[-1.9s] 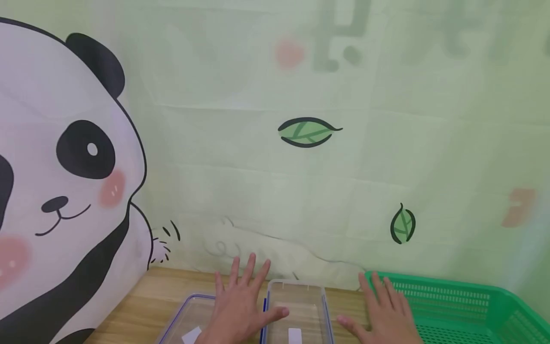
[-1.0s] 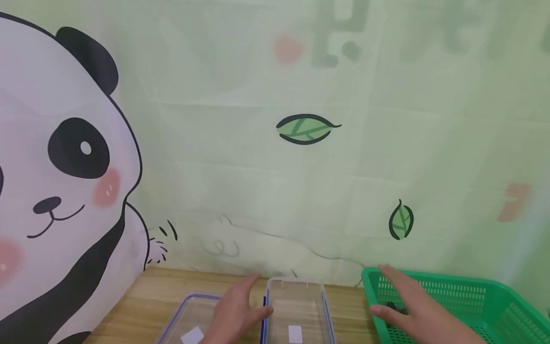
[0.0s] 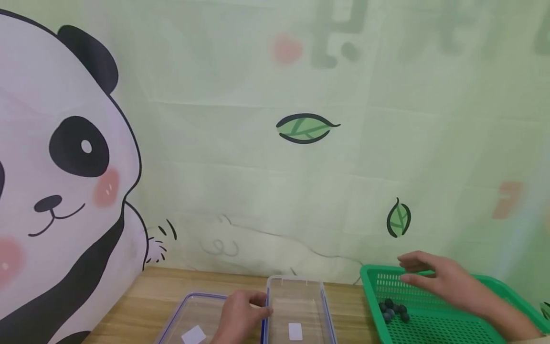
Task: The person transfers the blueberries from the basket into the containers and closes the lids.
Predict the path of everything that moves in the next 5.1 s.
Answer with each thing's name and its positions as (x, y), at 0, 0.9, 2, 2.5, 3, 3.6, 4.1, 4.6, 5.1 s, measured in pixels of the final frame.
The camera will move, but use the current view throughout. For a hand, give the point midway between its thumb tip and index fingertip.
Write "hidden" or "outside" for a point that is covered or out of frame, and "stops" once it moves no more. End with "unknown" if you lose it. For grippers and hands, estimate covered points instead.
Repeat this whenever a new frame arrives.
blueberry: (405, 317) (405, 317) (407, 317) (407, 319) (399, 289) (392, 271) (365, 281) (337, 296) (316, 313)
right hand: (385, 261) (393, 278) (391, 302) (390, 306) (384, 280) (377, 263) (354, 274) (327, 288) (308, 302)

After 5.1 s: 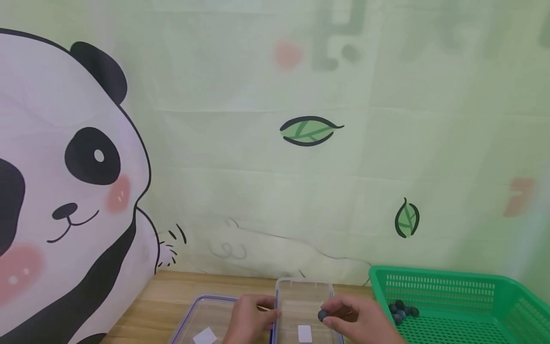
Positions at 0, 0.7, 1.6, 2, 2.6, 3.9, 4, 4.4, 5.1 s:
blueberry: (323, 314) (305, 337) hidden hidden hidden hidden hidden hidden hidden
blueberry: (414, 312) (414, 312) (414, 312) (414, 312) (414, 312) (414, 312) (414, 312) (414, 312) (409, 298)
right hand: (316, 304) (300, 322) (292, 336) (298, 321) (344, 276) (395, 286) (396, 289) (397, 299) (391, 287)

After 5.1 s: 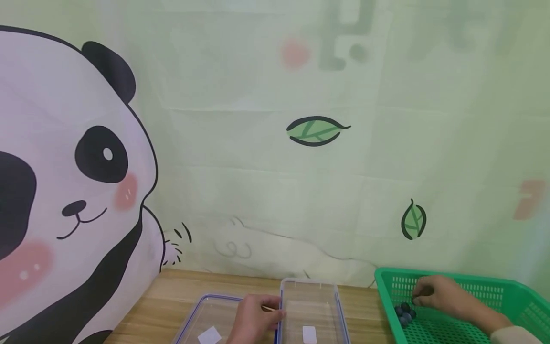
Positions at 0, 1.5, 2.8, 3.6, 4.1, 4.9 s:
blueberry: (416, 300) (334, 300) hidden hidden hidden hidden
right hand: (397, 289) (326, 289) (298, 334) (336, 290) (363, 274) (382, 277)

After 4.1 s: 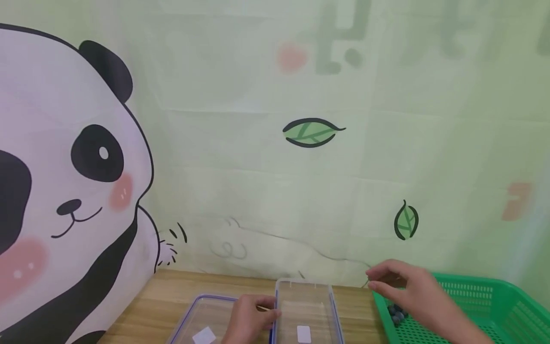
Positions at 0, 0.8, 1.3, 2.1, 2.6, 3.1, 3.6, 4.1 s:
blueberry: (404, 313) (404, 313) (404, 313) (406, 314) (410, 318) (401, 289) (394, 269) (375, 276)
right hand: (356, 273) (376, 276) (387, 288) (392, 305) (395, 307) (386, 279) (380, 262) (364, 268)

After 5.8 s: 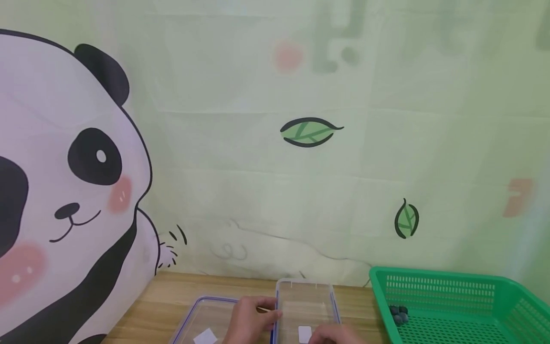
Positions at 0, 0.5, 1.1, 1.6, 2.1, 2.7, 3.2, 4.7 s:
blueberry: (404, 317) (404, 317) (404, 317) (404, 317) (404, 317) (404, 317) (407, 318) (366, 283)
right hand: (306, 335) (313, 321) (361, 280) (378, 278) (386, 288) (390, 303) (394, 306) (356, 275)

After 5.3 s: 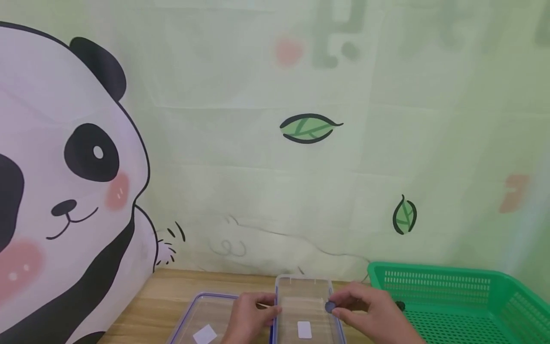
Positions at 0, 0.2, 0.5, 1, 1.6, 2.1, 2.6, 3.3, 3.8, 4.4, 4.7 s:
blueberry: (331, 307) (316, 326) (311, 340) hidden hidden hidden hidden hidden hidden hidden hidden
right hand: (322, 296) (310, 314) (305, 328) (304, 333) (321, 309) (353, 284) (381, 264) (386, 276) (386, 290) (390, 300) (389, 292)

